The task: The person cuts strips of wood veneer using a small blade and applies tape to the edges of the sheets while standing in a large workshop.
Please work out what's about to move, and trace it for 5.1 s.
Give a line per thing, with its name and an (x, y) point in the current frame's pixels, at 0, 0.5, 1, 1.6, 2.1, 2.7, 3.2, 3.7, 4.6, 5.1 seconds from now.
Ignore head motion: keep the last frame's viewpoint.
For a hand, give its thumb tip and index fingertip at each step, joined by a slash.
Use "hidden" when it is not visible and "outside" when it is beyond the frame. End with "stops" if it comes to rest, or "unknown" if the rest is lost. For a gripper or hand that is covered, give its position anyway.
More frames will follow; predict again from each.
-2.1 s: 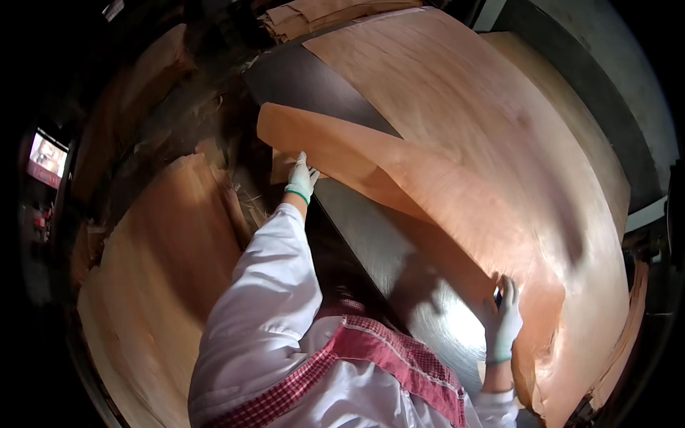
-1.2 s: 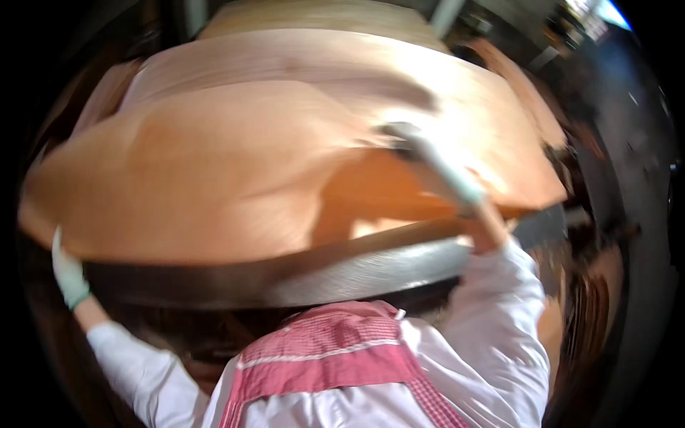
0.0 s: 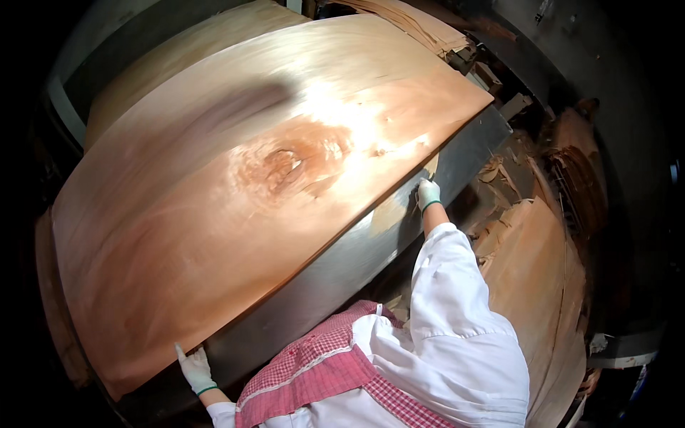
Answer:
large orange veneer sheet with a knot: (278, 209) (283, 188) (288, 196) (289, 212) (306, 185) (323, 180) (322, 173) (290, 203) (278, 194) (310, 189)
small dark blade: (418, 198) (412, 169) (451, 154) (473, 175) (456, 139) (494, 124) (471, 144) hidden hidden (474, 137)
left hand: (177, 346)/(182, 341) (103, 318)/(106, 319) (134, 351)/(140, 354) (165, 350)/(163, 351) (331, 227)/(316, 218) (266, 278)/(257, 296) (242, 280)/(248, 277) (281, 273)/(275, 277) (263, 269)/(264, 267) (253, 277)/(253, 282)
right hand: (420, 179)/(419, 178) (426, 133)/(417, 137) (443, 146)/(450, 148) (477, 159)/(476, 160) (465, 109)/(455, 113) (486, 119)/(488, 120) (464, 140)/(464, 141) (474, 129)/(467, 136) (456, 123)/(459, 131) (467, 135)/(467, 141)

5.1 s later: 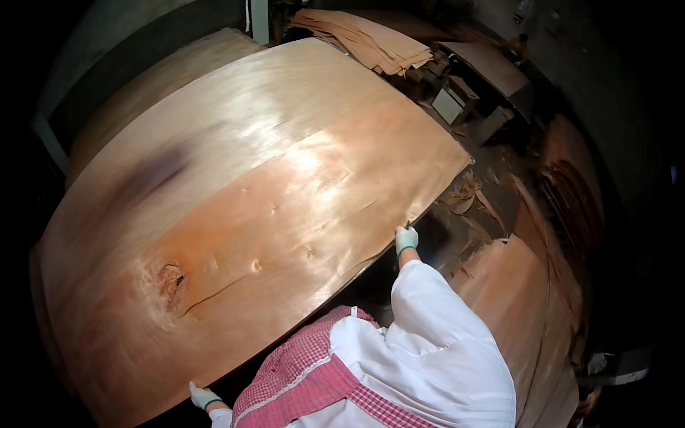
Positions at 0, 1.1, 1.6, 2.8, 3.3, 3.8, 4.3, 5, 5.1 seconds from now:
large orange veneer sheet with a knot: (252, 267) (225, 257) (225, 257) (118, 370) (108, 370) (192, 326) stops
small dark blade: (408, 226) (161, 303) (136, 358) (110, 355) (95, 374) (83, 370) (93, 354) (120, 309) (122, 304)
left hand: (190, 380)/(193, 379) (200, 394)/(202, 391) (143, 407)/(140, 409) (86, 379)/(89, 380) (88, 379)/(89, 381) (86, 377)/(83, 375) (84, 373)/(79, 369) (101, 343)/(96, 335) (105, 331)/(98, 324)
right hand: (398, 227)/(399, 230) (161, 306)/(169, 308) (128, 357)/(135, 360) (110, 358)/(111, 354) (95, 375)/(94, 370) (83, 370)/(84, 367) (94, 358)/(95, 354) (119, 313)/(122, 312) (125, 306)/(128, 304)

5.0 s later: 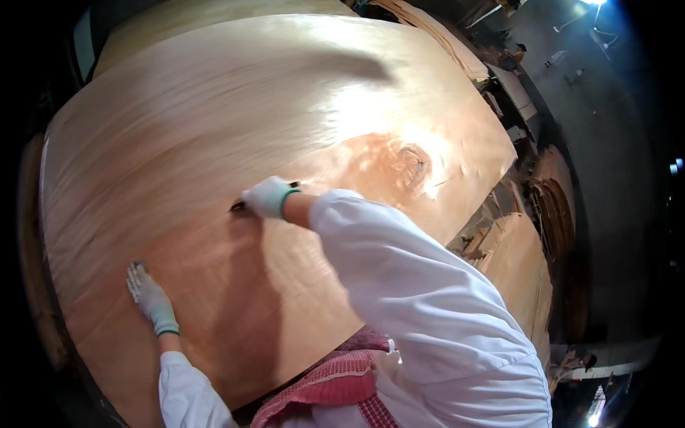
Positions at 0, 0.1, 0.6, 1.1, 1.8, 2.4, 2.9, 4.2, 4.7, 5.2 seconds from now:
small dark blade: (242, 204) (252, 197) (396, 168) (405, 162) (454, 131) (488, 121) (460, 96) (526, 88) (438, 125) (432, 138)
orange veneer strip with a ragged end: hidden hidden hidden hidden hidden hidden hidden (520, 104) (447, 151) (437, 162)
left hand: (154, 270)/(143, 256) (179, 246)/(165, 232) (267, 199)/(255, 185) (388, 161)/(386, 145) (431, 140)/(426, 130) (459, 129)/(455, 122) (455, 126)/(451, 121) (449, 96)/(430, 97) (356, 188)/(342, 193) (353, 201)/(344, 200)
right hand: (238, 211)/(240, 210) (261, 200)/(261, 199) (406, 169)/(407, 166) (413, 162)/(412, 162) (459, 131)/(457, 131) (490, 123)/(489, 122) (464, 103)/(462, 99) (523, 89)/(522, 87) (447, 128)/(444, 127) (434, 142)/(433, 137)

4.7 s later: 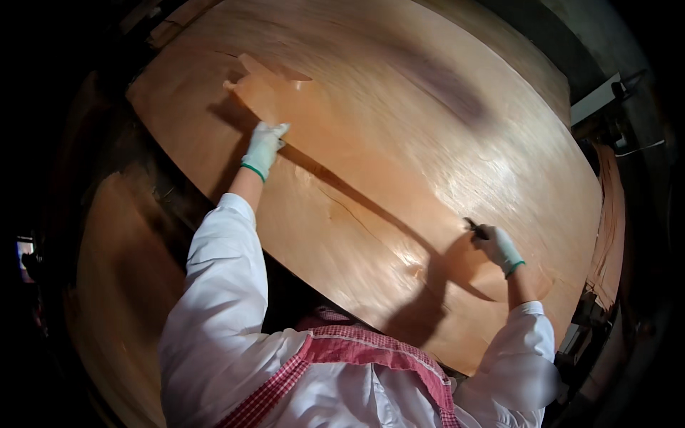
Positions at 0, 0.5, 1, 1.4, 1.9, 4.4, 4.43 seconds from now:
small dark blade: (476, 229) (458, 236) (389, 201) (323, 152) (450, 241) (391, 198) (390, 195)
orange veneer strip with a ragged end: (359, 166) (331, 159) (323, 154) (323, 154) (323, 154) (171, 274) (163, 273)
left hand: (291, 123)/(286, 119) (296, 145)/(283, 126) (321, 149)/(323, 140) (315, 147)/(320, 130) (334, 159)/(325, 136) (222, 267)/(223, 276) (212, 253)/(214, 262)
right hand: (479, 245)/(479, 240) (453, 242)/(460, 238) (386, 195)/(388, 196) (329, 164)/(337, 167) (442, 239)/(442, 228) (390, 206)/(397, 204) (391, 205)/(398, 203)

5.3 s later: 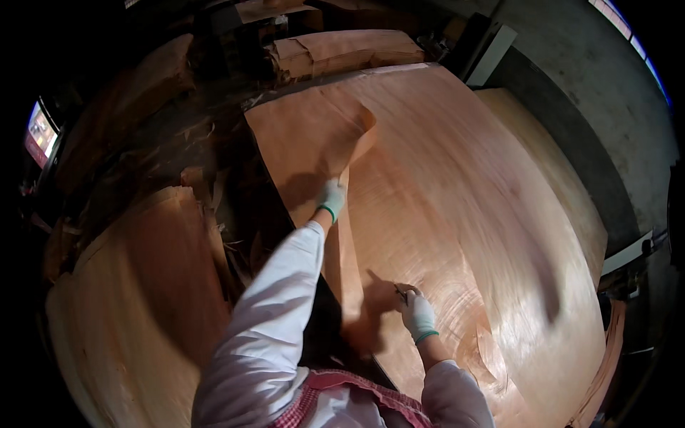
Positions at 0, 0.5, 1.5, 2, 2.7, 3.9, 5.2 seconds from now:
small dark blade: (402, 294) (404, 298) (329, 111) (335, 116) (329, 114) (312, 83) (253, 79)
long pale veneer strip: (341, 209) (158, 173) hidden hidden hidden hidden hidden
length of white tape: hidden hidden hidden hidden hidden (355, 102) (268, 74)
left hand: (345, 184)/(340, 185) (160, 189)/(163, 194) (226, 75)/(230, 77) (326, 90)/(328, 96) (327, 105)/(327, 109) (346, 101)/(349, 104) (278, 70)/(278, 72)
right hand: (400, 298)/(406, 297) (403, 308)/(406, 301) (323, 111)/(326, 116) (326, 114)/(329, 121) (323, 112)/(325, 117) (313, 81)/(314, 85) (249, 81)/(258, 78)

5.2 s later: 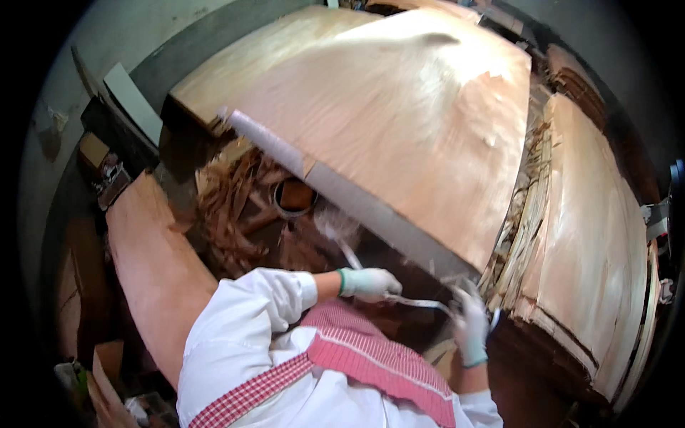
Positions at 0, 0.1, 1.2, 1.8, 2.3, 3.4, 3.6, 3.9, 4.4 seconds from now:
small dark blade: (456, 304) (409, 304) (384, 271) (320, 213) (274, 197) (542, 327) (564, 297) (569, 239) (483, 224)
length of white tape: (417, 303) (407, 305) (330, 235) (307, 211) hidden (511, 247) (515, 243) (558, 244) (459, 224)
left hand: (392, 299)/(389, 300) (400, 307)/(393, 305) (294, 209)/(294, 213) (300, 201)/(297, 202) (144, 163)/(144, 164) (430, 128)/(429, 116) (510, 198)/(512, 195) (565, 220)/(566, 212) (433, 220)/(424, 215)
right hand: (457, 313)/(458, 292) (410, 314)/(409, 298) (382, 268)/(387, 267) (314, 205)/(320, 208) (275, 198)/(278, 198) (543, 327)/(542, 329) (564, 297)/(564, 291) (566, 238)/(561, 235) (482, 225)/(484, 225)

